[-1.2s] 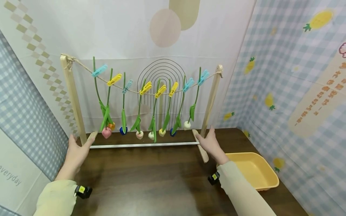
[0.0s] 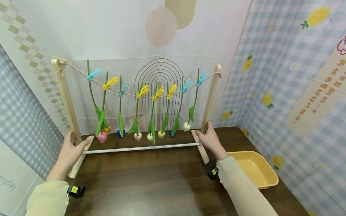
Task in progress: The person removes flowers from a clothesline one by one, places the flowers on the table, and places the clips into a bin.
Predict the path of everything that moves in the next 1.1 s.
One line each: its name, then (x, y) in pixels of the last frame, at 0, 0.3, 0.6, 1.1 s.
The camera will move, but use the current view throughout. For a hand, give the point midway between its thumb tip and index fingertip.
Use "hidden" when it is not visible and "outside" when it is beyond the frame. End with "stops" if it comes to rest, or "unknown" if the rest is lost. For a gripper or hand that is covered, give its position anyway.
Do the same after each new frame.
left hand: (82, 132) (81, 132) (83, 134) (74, 135)
right hand: (202, 124) (203, 125) (205, 125) (209, 132)

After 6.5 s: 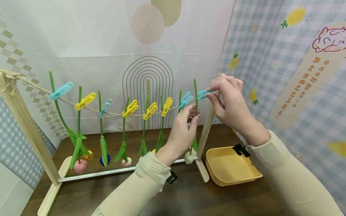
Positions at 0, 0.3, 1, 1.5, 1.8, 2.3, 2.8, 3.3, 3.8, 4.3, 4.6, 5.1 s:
white tulip: (196, 125) (196, 125) (177, 147) (147, 177) (119, 190) (105, 197) (101, 199) (100, 204) (97, 206) (95, 205) (84, 209) (84, 209)
light blue clothespin: (204, 94) (206, 93) (206, 112) (206, 134) (211, 145) (222, 154) (219, 166) (218, 167) stops
left hand: (200, 111) (200, 116) (182, 143) (158, 174) (145, 182) (135, 195) (130, 199) (128, 200) (130, 200) (141, 199) (148, 194) (162, 172)
right hand: (209, 93) (213, 94) (212, 114) (210, 132) (215, 143) (225, 156) (222, 166) (223, 167) (223, 167) (220, 157) (215, 147) (205, 130)

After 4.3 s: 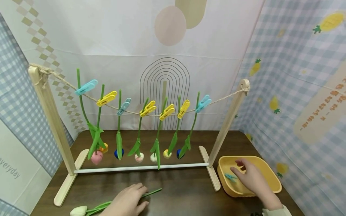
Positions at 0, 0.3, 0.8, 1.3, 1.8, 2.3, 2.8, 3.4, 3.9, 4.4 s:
white tulip: (112, 203) (105, 203) stops
blue tulip: (188, 137) (188, 137) (188, 137) (188, 137) (188, 137) (195, 136) (195, 139) (195, 139) (195, 139) (188, 145)
light blue clothespin: (203, 104) (203, 104) (203, 104) (203, 104) (203, 104) (203, 104) (203, 106) (203, 110) (202, 111) (203, 108)
left hand: (150, 199) (159, 194) (174, 174) (189, 150) (198, 134) (199, 129) (200, 132) (198, 133) (199, 135) (192, 139)
right hand: (233, 165) (230, 154) (222, 136) (215, 119) (205, 108) (205, 103) (208, 98) (206, 104) (207, 106) (209, 105)

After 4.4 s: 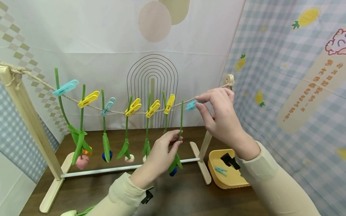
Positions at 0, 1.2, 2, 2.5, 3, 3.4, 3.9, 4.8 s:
blue tulip: (178, 143) (149, 179) (107, 197) (104, 199) (103, 200) (103, 200) (83, 207) (83, 207)
light blue clothespin: (191, 106) (200, 143) (223, 161) (227, 168) (225, 170) (225, 169) (228, 176) (228, 176)
left hand: (182, 137) (162, 176) (130, 197) (126, 198) (125, 199) (125, 199) (136, 196) (154, 182)
right hand: (198, 102) (203, 145) (224, 160) (227, 166) (228, 168) (228, 168) (227, 167) (204, 145)

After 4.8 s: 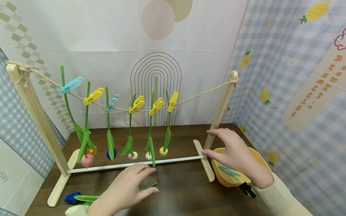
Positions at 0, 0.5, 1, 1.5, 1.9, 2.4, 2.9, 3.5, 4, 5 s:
yellow tulip: (168, 130) (168, 130) (168, 130) (168, 130) (176, 140) (174, 140) (173, 144) (166, 148) (153, 159) (112, 190)
yellow clothespin: (173, 101) (173, 101) (173, 101) (173, 103) (174, 108) (173, 113) (177, 103) (187, 114) (194, 135) (229, 162)
left hand: (158, 179) (171, 152) (175, 134) (176, 127) (176, 127) (176, 129) (176, 138) (170, 146) (163, 155) (136, 187)
right hand: (207, 142) (192, 120) (177, 102) (175, 99) (174, 103) (173, 109) (177, 104) (186, 114) (196, 136) (231, 161)

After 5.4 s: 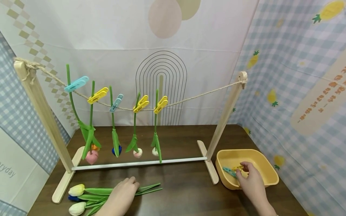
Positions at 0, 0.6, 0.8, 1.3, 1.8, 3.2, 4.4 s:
yellow tulip: (112, 191) (112, 191) (112, 191) (113, 192) (112, 192) (92, 197) (92, 197)
left hand: (136, 190) (136, 192) (136, 192) (137, 193) (137, 193) (148, 179) (153, 147)
right hand: (239, 166) (238, 168) (237, 168) (235, 169) (234, 168) (220, 160) (191, 133)

